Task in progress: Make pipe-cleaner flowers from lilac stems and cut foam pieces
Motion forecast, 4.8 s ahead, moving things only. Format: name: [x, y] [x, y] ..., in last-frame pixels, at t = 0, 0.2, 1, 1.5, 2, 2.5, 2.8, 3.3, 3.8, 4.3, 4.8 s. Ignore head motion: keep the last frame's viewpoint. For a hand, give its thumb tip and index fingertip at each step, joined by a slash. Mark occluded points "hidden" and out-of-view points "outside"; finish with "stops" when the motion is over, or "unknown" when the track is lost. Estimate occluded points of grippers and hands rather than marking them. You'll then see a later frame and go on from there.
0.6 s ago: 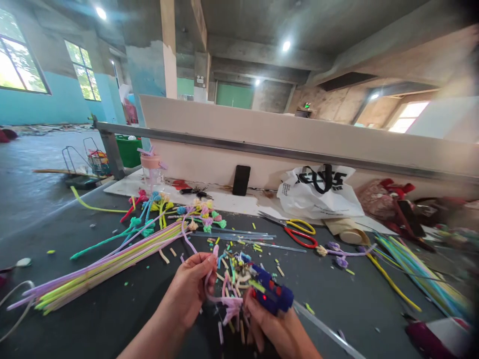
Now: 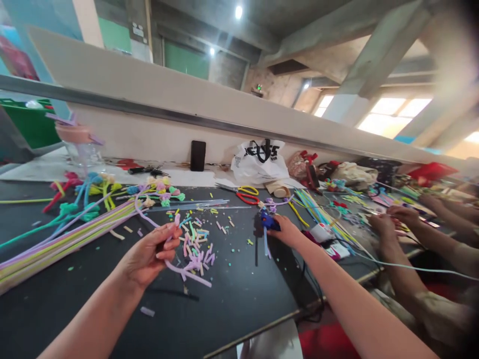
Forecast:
long lilac pipe-cleaner stem: [171, 265] [171, 271] [185, 269] [186, 261] [185, 261] [182, 269] [181, 270] [178, 272] [176, 273] stops
left hand: [177, 230]/[174, 232] [181, 234]/[178, 236] [191, 239]/[189, 242] [195, 234]/[194, 236] [198, 233]/[194, 240] [199, 236]/[194, 246] [200, 238]/[195, 247] [202, 237]/[195, 246] [203, 241]/[199, 246] [196, 243]/[196, 248] [196, 243]/[198, 246]
right hand: [269, 232]/[268, 222] [272, 233]/[270, 223] [205, 244]/[200, 247] [200, 235]/[203, 236] [207, 232]/[208, 235] [208, 236]/[208, 239] [206, 236]/[208, 239] [206, 236]/[207, 239] [206, 238]/[207, 241] [207, 231]/[204, 233] [203, 239]/[200, 241]

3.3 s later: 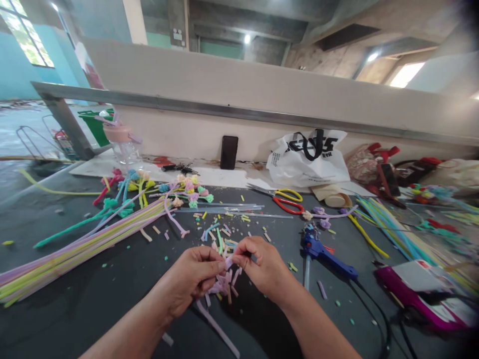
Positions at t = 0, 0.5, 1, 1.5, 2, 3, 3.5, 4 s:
right hand: [234, 256]/[237, 262] [234, 258]/[236, 263] [236, 250]/[232, 252] [230, 259]/[228, 261] [232, 258]/[228, 258] [240, 249]/[236, 248] [229, 252]/[232, 252] [232, 248]/[232, 243]

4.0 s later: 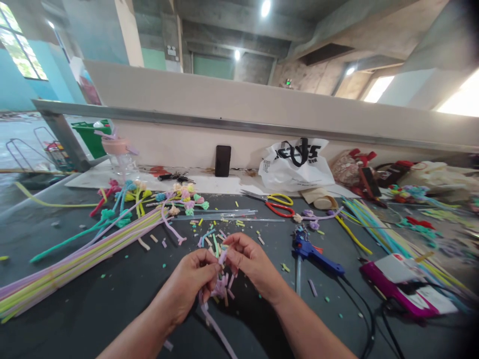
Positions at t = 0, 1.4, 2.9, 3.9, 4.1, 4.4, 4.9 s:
long lilac pipe-cleaner stem: [202, 304] [190, 305] [190, 303] [189, 311] stops
blue hot glue gun: [307, 249] [307, 249] [307, 249] [299, 296] [264, 309] [258, 308] [256, 307]
left hand: [223, 263]/[218, 270] [211, 257]/[206, 262] [216, 262]/[209, 265] [218, 264]/[211, 269] stops
right hand: [227, 250]/[227, 246] [243, 265]/[236, 265] [246, 254]/[235, 248] [277, 286]/[279, 281] [248, 303]/[250, 306] [244, 302]/[249, 314] [242, 301]/[248, 315]

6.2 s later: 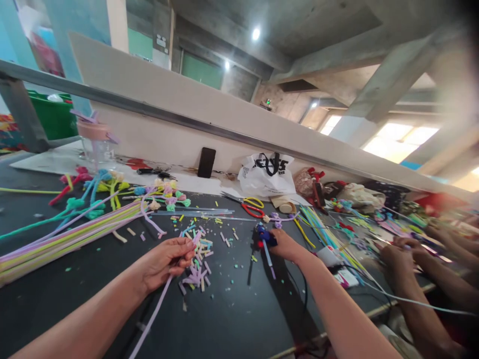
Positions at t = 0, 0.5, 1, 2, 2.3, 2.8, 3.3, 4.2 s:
long lilac pipe-cleaner stem: [164, 292] [165, 293] [169, 285] [173, 280] [172, 282] [168, 283] [166, 282] [160, 288]
short lilac cut piece: hidden [268, 270] [213, 251] [202, 232] [201, 234] [199, 237] stops
right hand: [272, 248]/[267, 237] [275, 274]/[273, 277] [221, 241]/[220, 239] [205, 232]/[208, 232] [204, 232]/[207, 233] [202, 233]/[204, 235] stops

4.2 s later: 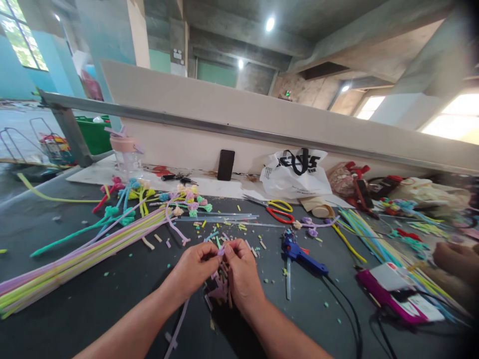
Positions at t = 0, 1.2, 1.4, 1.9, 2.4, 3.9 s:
long lilac pipe-cleaner stem: [186, 304] [185, 306] [186, 307] [188, 298] [196, 280] [199, 294]
left hand: [222, 257]/[220, 265] [221, 254]/[221, 259] [221, 255]/[221, 260] [226, 254]/[218, 258] [214, 252]/[216, 256] [229, 255]/[221, 267]
right hand: [227, 245]/[228, 250] [225, 245]/[225, 251] [226, 245]/[225, 252] [231, 241]/[224, 244] [233, 238]/[229, 249] [241, 250]/[229, 241]

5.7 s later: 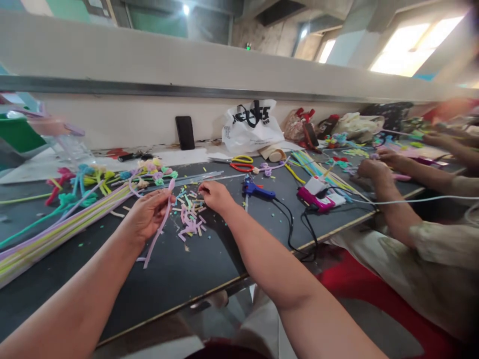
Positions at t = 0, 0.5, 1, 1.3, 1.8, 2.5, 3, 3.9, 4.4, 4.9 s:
long lilac pipe-cleaner stem: [162, 225] [165, 229] [170, 225] [167, 226] [166, 214] [167, 213] [167, 212] [163, 222] stops
blue hot glue gun: [254, 189] [254, 189] [252, 187] [253, 177] [210, 196] [201, 196] [199, 193] [243, 180] [229, 170] [229, 170]
left hand: [172, 193]/[171, 196] [177, 194]/[176, 198] [180, 195]/[181, 203] [179, 192]/[179, 201] [171, 187]/[172, 196] [171, 187]/[172, 194] [171, 186]/[172, 194] [171, 191]/[171, 195] [172, 191]/[173, 196] [175, 192]/[175, 199]
right hand: [202, 192]/[197, 193] [200, 193]/[197, 194] [261, 191]/[256, 179] [259, 185]/[256, 174] [206, 201]/[201, 192] [203, 204]/[207, 203] [204, 204]/[208, 206] [249, 194]/[251, 187] [234, 193]/[229, 192] [205, 212]/[201, 212]

